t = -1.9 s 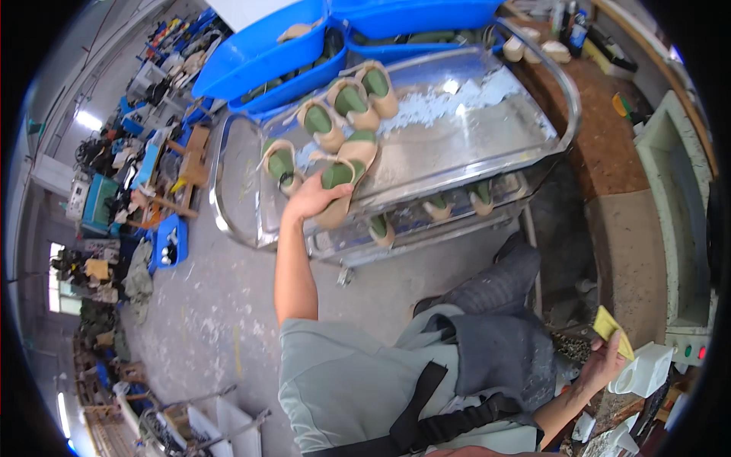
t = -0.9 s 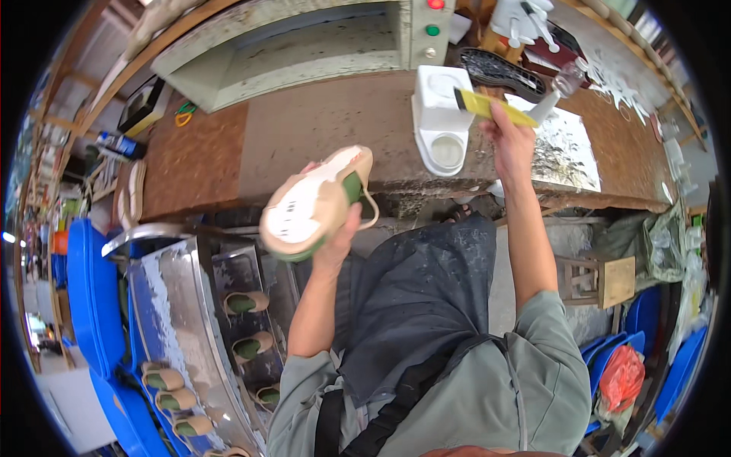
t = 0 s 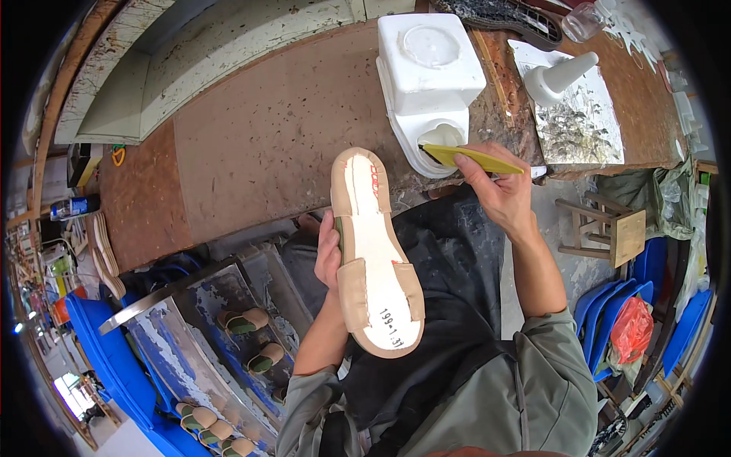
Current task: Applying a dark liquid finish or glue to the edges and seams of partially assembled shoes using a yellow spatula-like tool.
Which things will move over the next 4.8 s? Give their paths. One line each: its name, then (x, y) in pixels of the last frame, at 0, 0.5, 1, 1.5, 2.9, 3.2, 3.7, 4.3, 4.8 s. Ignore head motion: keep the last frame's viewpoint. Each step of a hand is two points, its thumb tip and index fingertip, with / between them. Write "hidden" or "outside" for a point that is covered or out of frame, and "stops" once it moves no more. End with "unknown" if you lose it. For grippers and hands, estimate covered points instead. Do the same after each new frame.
yellow-handled brush: (472, 159) (493, 183) (512, 284) (509, 376) (508, 401) (511, 408) (527, 399) (533, 397) (542, 396)
beige sandal on green last: (376, 254) (384, 267) (406, 328) (408, 361) (409, 377) (403, 377) (400, 380) (401, 379) (399, 388)
left hand: (372, 244)/(327, 234) (393, 265)/(354, 276) (425, 325)/(376, 388) (429, 367)/(400, 420) (414, 364)/(409, 414) (411, 369)/(411, 411) (415, 372)/(419, 418) (420, 375)/(426, 426) (410, 375)/(420, 436)
right hand: (463, 159)/(461, 151) (492, 178)/(486, 175) (508, 294)/(514, 266) (506, 386)/(518, 365) (508, 407)/(515, 395) (511, 417)/(515, 404) (531, 411)/(534, 396) (531, 407)/(537, 387) (540, 408)/(547, 389)

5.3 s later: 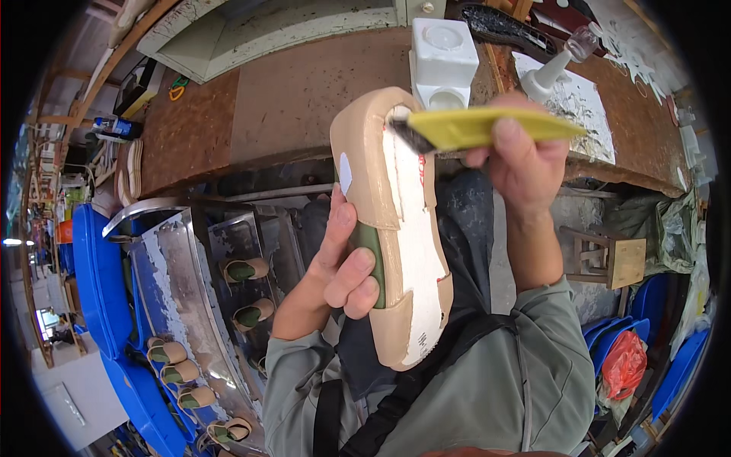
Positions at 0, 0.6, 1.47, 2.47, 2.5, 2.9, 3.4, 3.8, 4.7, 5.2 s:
yellow-handled brush: (487, 127) (471, 116) (450, 155) (465, 246) (466, 247) (479, 259) (498, 269) (504, 261) (531, 248) (539, 247)
beige sandal on green last: (394, 228) (368, 178) (374, 170) (378, 216) (379, 216) (395, 224) (414, 240) (422, 242) (436, 242) (434, 230)
left hand: (396, 235)/(360, 243) (361, 161)/(337, 144) (392, 164)/(349, 151) (372, 193)/(344, 173) (373, 193)/(344, 171) (391, 211)/(355, 163) (425, 257)/(396, 174) (444, 287)/(424, 201) (437, 308)/(459, 273) (441, 286)/(443, 215)
right hand: (493, 144)/(481, 126) (464, 115)/(463, 114) (444, 161)/(447, 146) (464, 250)/(464, 223) (463, 258)/(464, 229) (480, 275)/(482, 246) (499, 284)/(499, 257) (509, 278)/(508, 247) (537, 272)/(533, 236) (549, 256)/(542, 229)

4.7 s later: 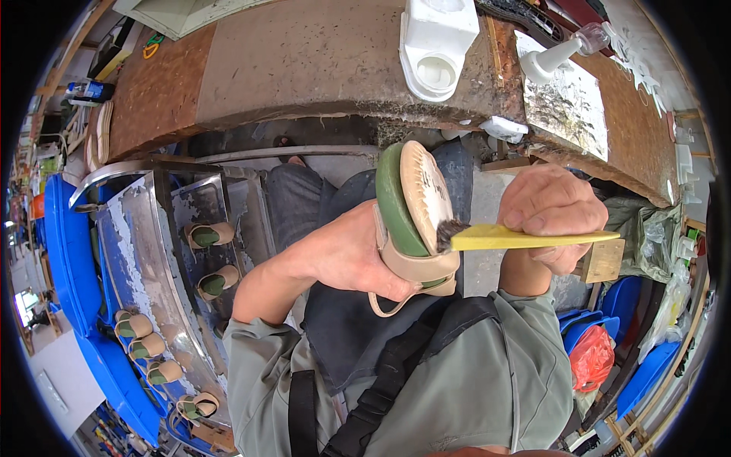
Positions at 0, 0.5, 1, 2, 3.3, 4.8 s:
yellow-handled brush: (528, 238) (539, 239) (526, 226) (469, 174) (471, 82) (468, 89)
beige sandal on green last: (413, 217) (412, 202) (350, 170) (338, 187) (282, 155) (365, 151)
left hand: (410, 293)/(438, 255) (416, 267)/(424, 187) (340, 154)/(304, 99) (383, 248)/(377, 170) (229, 156)/(276, 118) (359, 203)/(365, 121)
right hand: (533, 268)/(533, 224) (549, 252)/(545, 219) (530, 256)/(527, 209) (483, 190)/(476, 166) (461, 81)/(460, 80) (481, 94)/(470, 73)

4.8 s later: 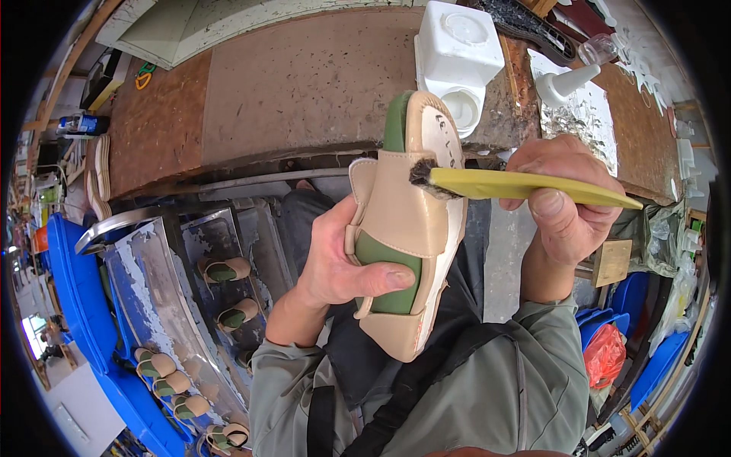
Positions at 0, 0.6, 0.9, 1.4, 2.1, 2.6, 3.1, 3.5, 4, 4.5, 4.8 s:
yellow-handled brush: (525, 186) (546, 226) (536, 254) (528, 279) (521, 321) (521, 317) (530, 266) (506, 252) (495, 321) (491, 356) (486, 369)
beige sandal on green last: (408, 226) (416, 255) (417, 265) (412, 271) (399, 274) (388, 280) (367, 282) (380, 269) (365, 261) (365, 259) (378, 265)
left hand: (407, 284)/(402, 186) (417, 296)/(411, 199) (421, 295)/(414, 201) (420, 281)/(410, 198) (413, 293)/(387, 200) (401, 307)/(374, 211) (373, 317)/(357, 212) (352, 295)/(371, 197) (325, 266)/(342, 179) (302, 226)/(344, 182) (317, 217)/(369, 193)
right hand: (539, 196)/(526, 163) (560, 234)/(550, 205) (540, 270)/(541, 235) (532, 303)/(540, 269) (520, 334)/(527, 313) (519, 334)/(525, 305) (541, 278)/(537, 251) (533, 256)/(511, 221) (493, 333)/(498, 307) (491, 364)/(494, 344) (487, 380)/(489, 359)

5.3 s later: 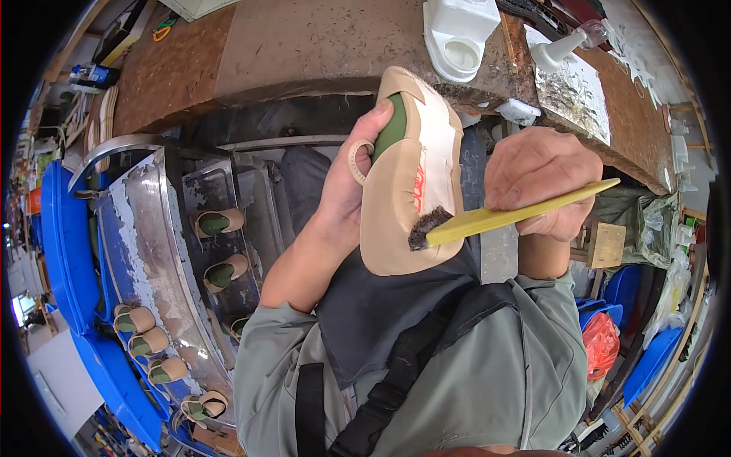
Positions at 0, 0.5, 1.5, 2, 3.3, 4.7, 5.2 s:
yellow-handled brush: (514, 214) (516, 213) (529, 255) (531, 259) (528, 127) outside hidden
beige sandal on green last: (411, 171) (423, 188) (364, 116) (329, 115) (362, 143) hidden hidden
left hand: (384, 103)/(429, 112) (413, 122)/(454, 129) (281, 78)/(320, 54) (288, 77)/(287, 53) (291, 172)/(339, 84) unknown
right hand: (518, 235)/(509, 198) (524, 237)/(511, 203) (544, 274)/(542, 267) (554, 295)/(556, 260) (521, 130)/(496, 112) outside unknown

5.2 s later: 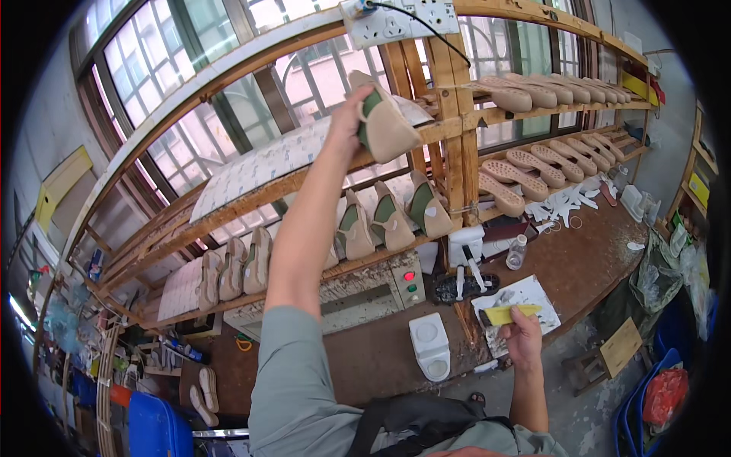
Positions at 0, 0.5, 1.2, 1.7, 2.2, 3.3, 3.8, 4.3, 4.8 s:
yellow-handled brush: (509, 313) (527, 318) (451, 347) (428, 396) (402, 422) (448, 346) (453, 367) (451, 369) (449, 384)
beige sandal on green last: (383, 120) (404, 109) hidden hidden hidden hidden hidden hidden hidden
beige sandal on green last: outside outside outside outside (355, 451) (388, 425) (404, 409) (414, 413) (416, 412)
left hand: (372, 89)/(377, 95) (391, 81)/(377, 104) (365, 431)/(356, 431) outside (372, 456)/(362, 444) (412, 426)/(389, 404) (416, 405)/(401, 392) (400, 414)/(394, 400) (418, 417)/(403, 420)
right hand: (517, 310)/(511, 310) (532, 313)/(528, 312) (462, 342)/(450, 345) (433, 392)/(425, 394) (408, 425)/(399, 421) (443, 354)/(441, 347) (449, 368)/(449, 364) (446, 370)/(447, 367) (449, 380)/(447, 378)

